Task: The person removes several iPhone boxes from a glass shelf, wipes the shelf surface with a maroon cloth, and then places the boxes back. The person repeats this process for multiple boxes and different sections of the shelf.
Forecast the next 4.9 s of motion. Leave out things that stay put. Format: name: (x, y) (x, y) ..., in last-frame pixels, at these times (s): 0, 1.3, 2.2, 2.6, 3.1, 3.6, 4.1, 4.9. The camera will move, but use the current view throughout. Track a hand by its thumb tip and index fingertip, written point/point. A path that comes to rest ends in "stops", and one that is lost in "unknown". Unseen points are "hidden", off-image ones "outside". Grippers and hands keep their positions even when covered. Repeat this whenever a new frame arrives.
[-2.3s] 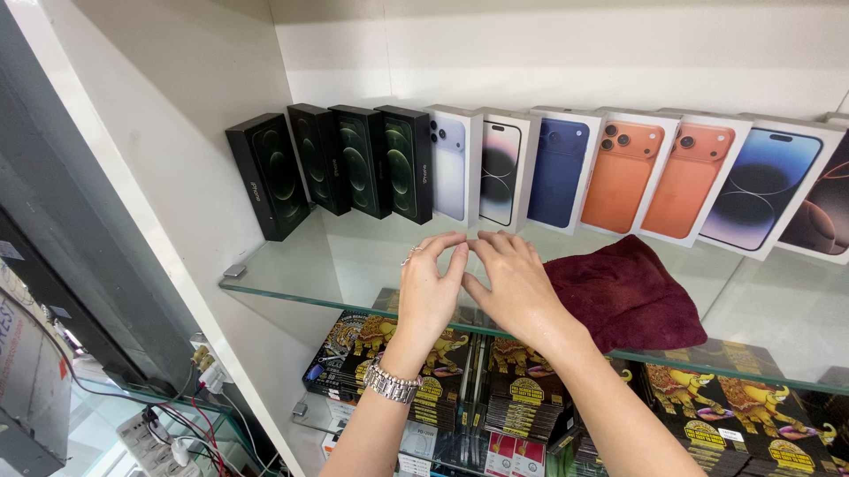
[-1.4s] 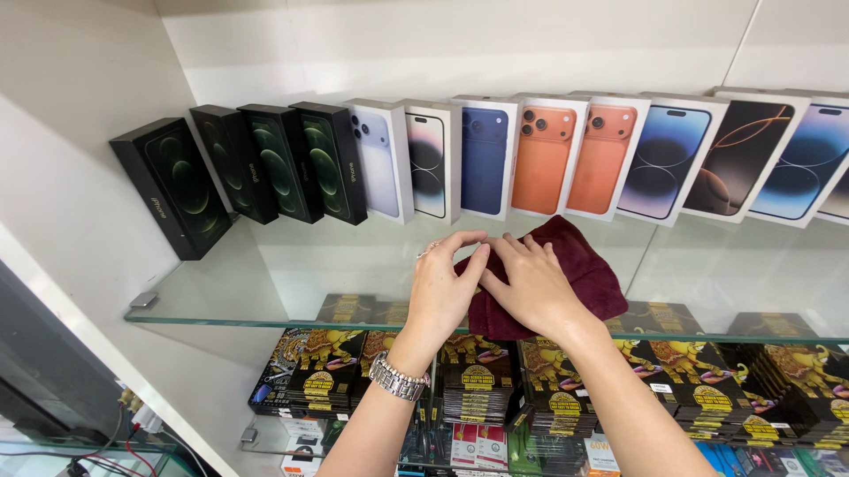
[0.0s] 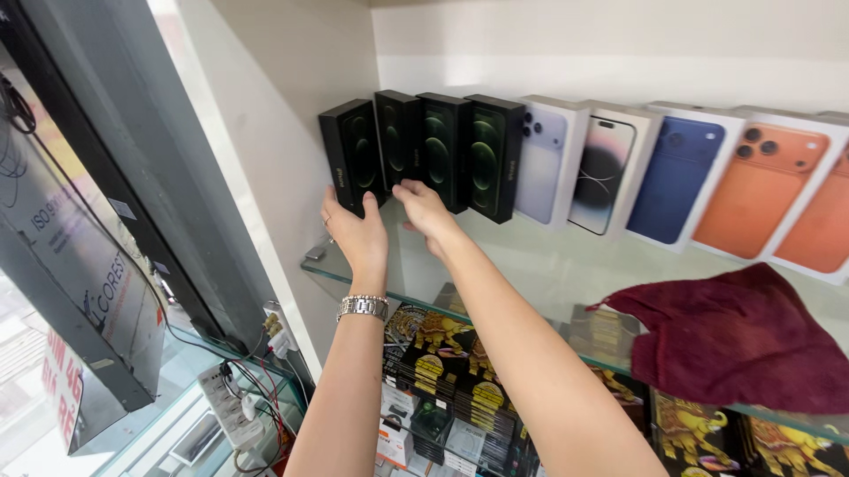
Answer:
black iPhone box: (353, 156) (456, 254) (467, 275) (467, 275) (467, 275) (467, 275) (467, 275) (482, 330)
black iPhone box: (399, 136) (399, 136) (402, 134) (398, 132) (399, 141) (408, 135) (459, 229) (474, 264)
left hand: (369, 195)/(327, 187) (422, 239)/(396, 222) (405, 159)/(389, 151) (402, 141)/(404, 145) (378, 144)/(395, 143) (375, 153)/(365, 147) (417, 225)/(414, 222) (432, 252)/(429, 247)
right hand: (397, 187)/(402, 181) (473, 229)/(489, 228) (415, 171)/(436, 141) (411, 158)/(427, 129) (409, 169)/(417, 141) (417, 165)/(407, 130) (484, 209)/(482, 197) (494, 255)/(490, 259)

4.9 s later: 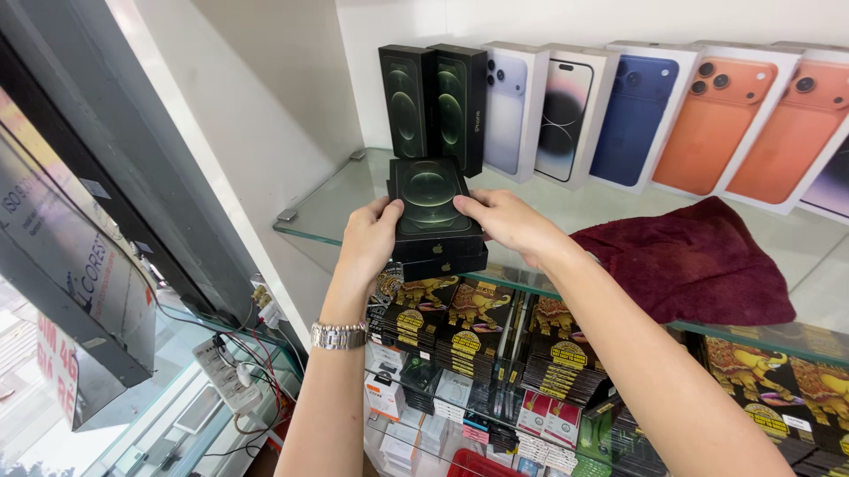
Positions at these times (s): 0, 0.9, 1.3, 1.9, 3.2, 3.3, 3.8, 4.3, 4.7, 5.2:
black iPhone box: (444, 268) (415, 389) hidden hidden hidden hidden hidden (474, 363) stops
black iPhone box: (432, 205) (374, 299) (363, 355) (404, 382) (482, 312) stops
left hand: (396, 202)/(396, 199) (338, 328)/(306, 312) (335, 363)/(331, 351) (388, 391)/(373, 395) (461, 333)/(430, 326) (462, 332)/(434, 318) (480, 304)/(475, 313) (484, 190)/(471, 191) (434, 139)/(404, 133) (396, 106)/(377, 103)
right hand: (457, 201)/(457, 207) (421, 281)/(409, 261) (398, 342)/(382, 321) (444, 360)/(439, 353) (498, 343)/(515, 323) (497, 342)/(511, 317) (486, 328)/(483, 318) (495, 209)/(490, 191) (462, 164)/(481, 139) (427, 134)/(449, 109)

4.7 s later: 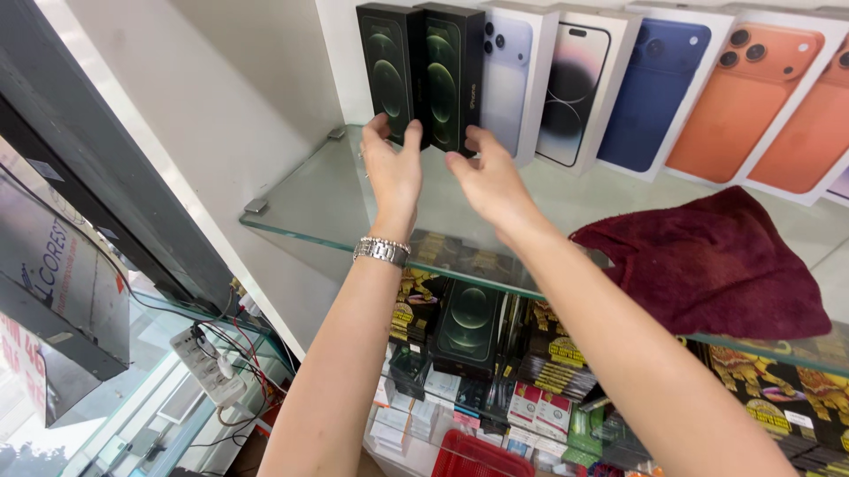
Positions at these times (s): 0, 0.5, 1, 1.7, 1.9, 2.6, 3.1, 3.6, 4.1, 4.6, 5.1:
black iPhone box: (391, 73) (390, 72) (407, 69) (430, 94) (409, 92) (277, 391) (443, 318) (461, 311) stops
black iPhone box: (451, 80) (451, 80) (451, 80) (470, 73) (455, 67) (334, 363) (435, 377) (454, 355) stops
left hand: (416, 124)/(383, 116) (375, 84)/(354, 80) (396, 76)/(395, 70) (408, 90)/(420, 94) (385, 88)/(398, 95) (233, 393)/(238, 393) (420, 304)/(415, 302) (445, 291)/(441, 300) (460, 301)/(437, 334) (456, 124)/(440, 120) (478, 89)/(460, 84)
right hand: (447, 154)/(469, 126) (409, 117)/(434, 89) (405, 128)/(445, 94) (444, 131)/(490, 96) (430, 115)/(474, 78) (312, 379)/(329, 354) (476, 306)/(470, 326) (490, 296)/(485, 316) (461, 331)/(465, 302) (505, 162)/(511, 159) (498, 138)/(533, 101)

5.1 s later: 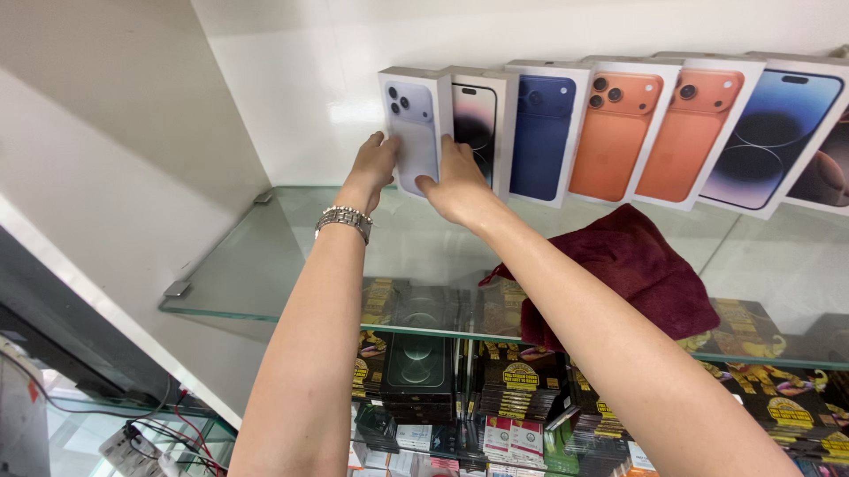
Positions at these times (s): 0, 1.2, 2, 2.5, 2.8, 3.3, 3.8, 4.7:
white iPhone box with silver phone back: (415, 131) (517, 129) outside outside (653, 410) (626, 400) (614, 387) (633, 403)
white iPhone box with pink-black screen: (479, 123) (578, 122) (747, 380) (683, 424) (656, 442) (624, 464) (616, 451) (606, 459)
left hand: (396, 138)/(380, 134) (478, 129)/(474, 113) (829, 439)/(749, 389) (703, 470)/(670, 435) (629, 414)/(606, 387) (604, 405)/(585, 392) (603, 413)/(578, 383) (505, 141)/(465, 123)
right hand: (419, 181)/(445, 143) (548, 147)/(568, 135) outside outside/(766, 464) (693, 408)/(669, 406) (652, 407)/(645, 396) (632, 407)/(651, 373) (575, 182)/(595, 152)

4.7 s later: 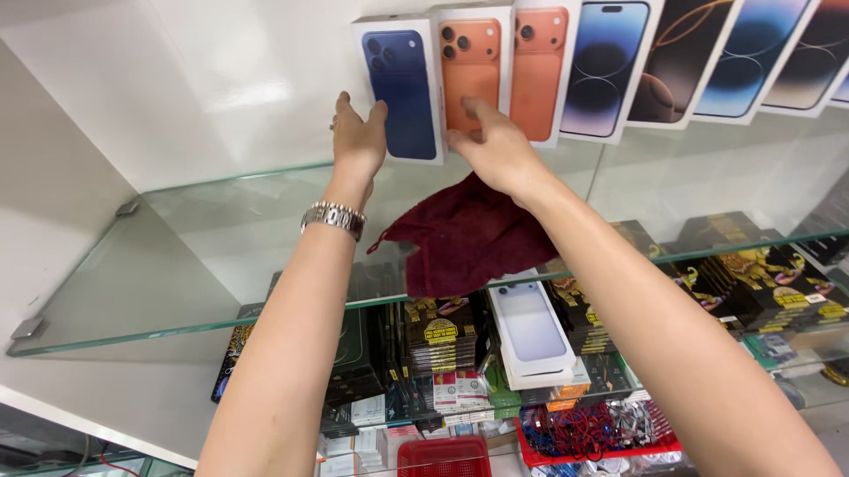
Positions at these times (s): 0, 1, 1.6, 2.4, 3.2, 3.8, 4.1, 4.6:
white iPhone box with navy phone back: (402, 93) (449, 96) (596, 85) outside (659, 341) (523, 297) (525, 304) (532, 297)
white iPhone box with orange phone back: (472, 73) (493, 54) (537, 50) (831, 300) (642, 297) (539, 346) (536, 351) (532, 359)
left hand: (382, 98)/(341, 85) (434, 116)/(437, 100) (542, 83)/(529, 53) (799, 356)/(794, 319) (624, 336)/(621, 322) (509, 315)/(502, 300) (511, 319)/(485, 290) (427, 300)/(445, 320)
right hand: (449, 128)/(465, 96) (472, 128)/(503, 95) (611, 117)/(621, 93) outside (699, 363)/(691, 348) (548, 292)/(558, 276) (543, 305)/(563, 270) (440, 224)/(484, 148)

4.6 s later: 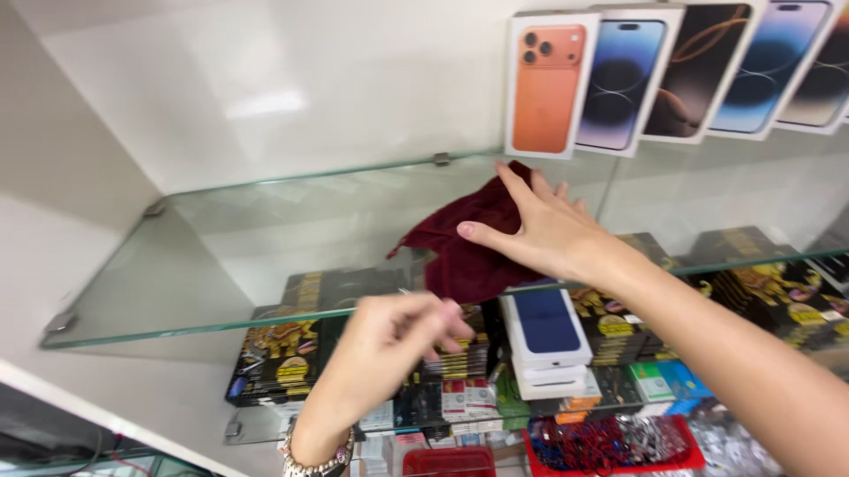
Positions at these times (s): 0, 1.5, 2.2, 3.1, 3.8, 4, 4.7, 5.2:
maroon cloth: (478, 241) (404, 186) (217, 279) (173, 448) (182, 471) (184, 439) (287, 228) (354, 258)
left hand: (447, 306)/(462, 327) (132, 307)/(105, 274) (91, 339)/(48, 302) outside/(112, 466) (108, 452)/(120, 460) (146, 441)/(108, 439) (135, 277)/(153, 254) (147, 306)/(112, 285)
right hand: (457, 232)/(501, 160) (377, 190)/(384, 163) (201, 288)/(186, 269) (139, 418)/(140, 446) (144, 402)/(149, 403) (93, 400)/(110, 394) (305, 167)/(290, 169) (312, 313)/(306, 241)

